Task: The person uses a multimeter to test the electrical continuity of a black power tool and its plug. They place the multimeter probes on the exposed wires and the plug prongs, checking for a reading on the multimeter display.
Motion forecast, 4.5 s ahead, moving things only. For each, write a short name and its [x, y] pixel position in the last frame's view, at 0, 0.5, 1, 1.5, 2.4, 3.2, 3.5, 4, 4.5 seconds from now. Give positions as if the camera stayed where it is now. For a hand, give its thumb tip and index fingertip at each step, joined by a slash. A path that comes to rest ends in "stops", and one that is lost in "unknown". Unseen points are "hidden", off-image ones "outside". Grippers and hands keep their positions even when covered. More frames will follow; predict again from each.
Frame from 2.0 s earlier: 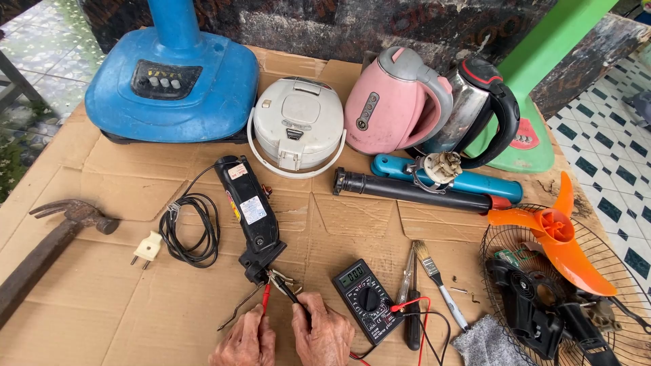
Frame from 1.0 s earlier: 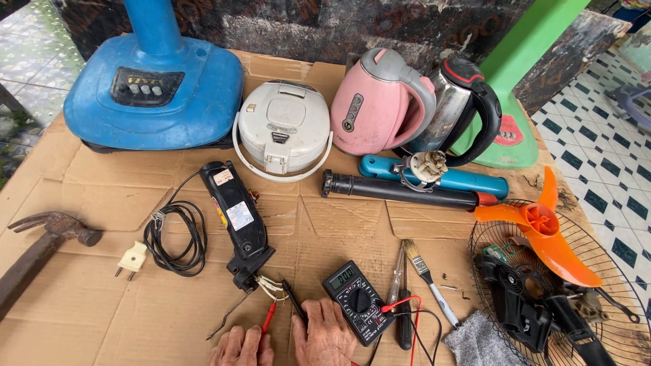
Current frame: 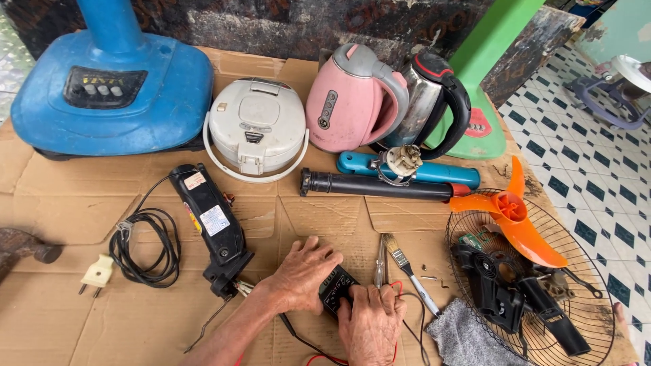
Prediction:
black digital multimeter: [344, 295] [354, 306] [350, 305] [343, 301] [344, 288] stops
red multimeter probe: [240, 360] [240, 360] [240, 360] [240, 360] [240, 360] [240, 325] [237, 320] [243, 314] [243, 308]
black multimeter probe: [286, 322] [286, 322] [286, 322] [286, 322] [286, 322] [270, 301] [283, 302] [284, 305] [278, 305]
left hand: [314, 307]/[333, 267] [334, 319]/[349, 276] [336, 316]/[348, 279] [328, 308]/[342, 271] [304, 285]/[308, 239] [233, 329]/[234, 336] [233, 332]/[233, 316] [234, 331]/[238, 314] [236, 325]/[238, 312]
right hand: [343, 302]/[352, 298] [356, 310]/[362, 302] [357, 304]/[357, 303] [352, 305]/[352, 300] [353, 298]/[354, 288] [275, 315]/[286, 306] [290, 315]/[294, 310] [290, 315]/[291, 307] [287, 317]/[286, 306]

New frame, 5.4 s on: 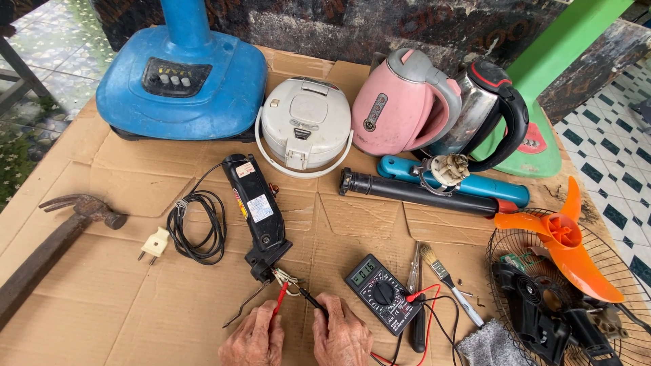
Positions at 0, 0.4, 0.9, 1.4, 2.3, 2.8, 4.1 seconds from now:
left hand: [273, 312]/[274, 302] [267, 328]/[276, 313] [268, 342]/[277, 322] [268, 328]/[277, 313] [261, 321]/[272, 317] [258, 324]/[269, 313] [263, 321]/[267, 310]

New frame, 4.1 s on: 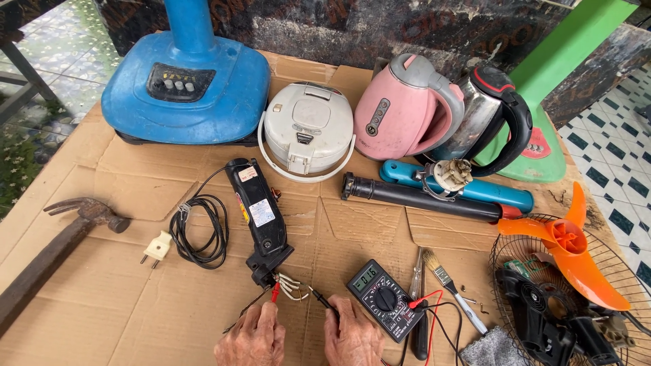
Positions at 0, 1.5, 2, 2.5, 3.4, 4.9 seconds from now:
red multimeter probe: [275, 295] [287, 301] [290, 303] [276, 324] [261, 346] [261, 346]
left hand: [264, 326]/[268, 314] [274, 323]/[280, 316] [274, 324]/[282, 315] [264, 353]/[270, 333] [231, 290]/[254, 259] [272, 283]/[252, 248]

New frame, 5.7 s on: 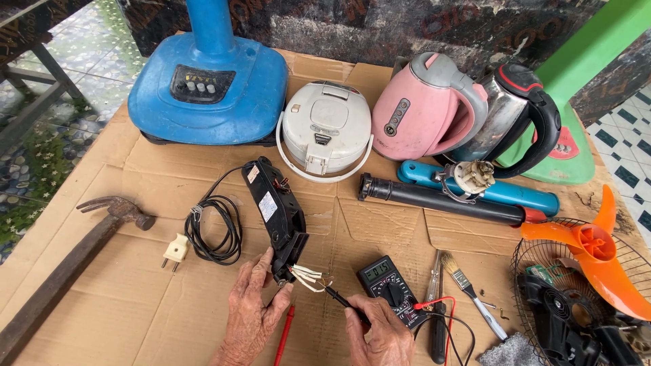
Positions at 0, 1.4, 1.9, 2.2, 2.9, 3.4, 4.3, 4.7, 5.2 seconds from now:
black multimeter probe: [343, 302] [336, 299] [339, 303] [346, 302] [378, 323] [350, 297] [342, 298] stops
black power tool with stickers: [277, 211] [280, 216] [283, 218] [288, 216] stops
left hand: [290, 285]/[271, 250] [294, 290]/[275, 256] [301, 288]/[280, 256] [307, 286]/[287, 254] stops
right hand: [350, 306]/[347, 301] [343, 308]/[341, 301] [344, 312]/[344, 302] [351, 313]/[351, 304] [383, 332]/[382, 323] [357, 311]/[357, 305] [347, 310]/[348, 309] stops

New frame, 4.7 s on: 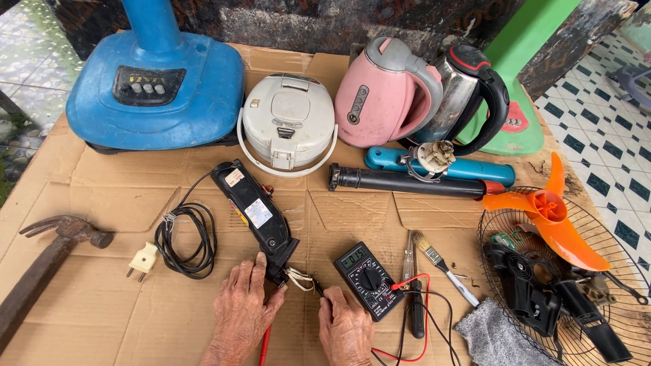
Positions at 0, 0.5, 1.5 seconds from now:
left hand: [283, 287]/[260, 256] [283, 286]/[260, 256] [356, 308]/[339, 271]
right hand: [326, 301]/[327, 299] [325, 301]/[326, 299] [377, 290]/[398, 273]

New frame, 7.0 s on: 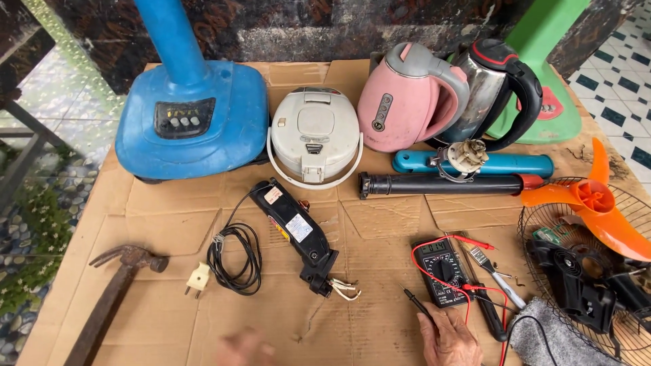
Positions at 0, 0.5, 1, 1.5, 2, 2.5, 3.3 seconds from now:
black multimeter probe: [420, 306] [426, 316] [428, 317] [425, 317] [387, 333] outside outside
black power tool with stickers: [297, 232] [297, 232] [297, 232] [283, 241] [282, 245] [280, 255] [280, 254]
cream plug with black cord: [199, 278] [198, 273] [221, 299] [253, 333] [278, 335] [304, 343] [300, 348]
left hand: [253, 346]/[246, 326] [209, 285]/[187, 260] [229, 308]/[214, 290] [266, 338]/[248, 329] [278, 346]/[275, 334] [306, 345]/[299, 343] [301, 352]/[295, 348]
right hand: [423, 313]/[426, 300] [428, 324]/[432, 311] [430, 324]/[432, 312] [427, 327]/[430, 314] [395, 341]/[394, 324] outside/[364, 363] outside

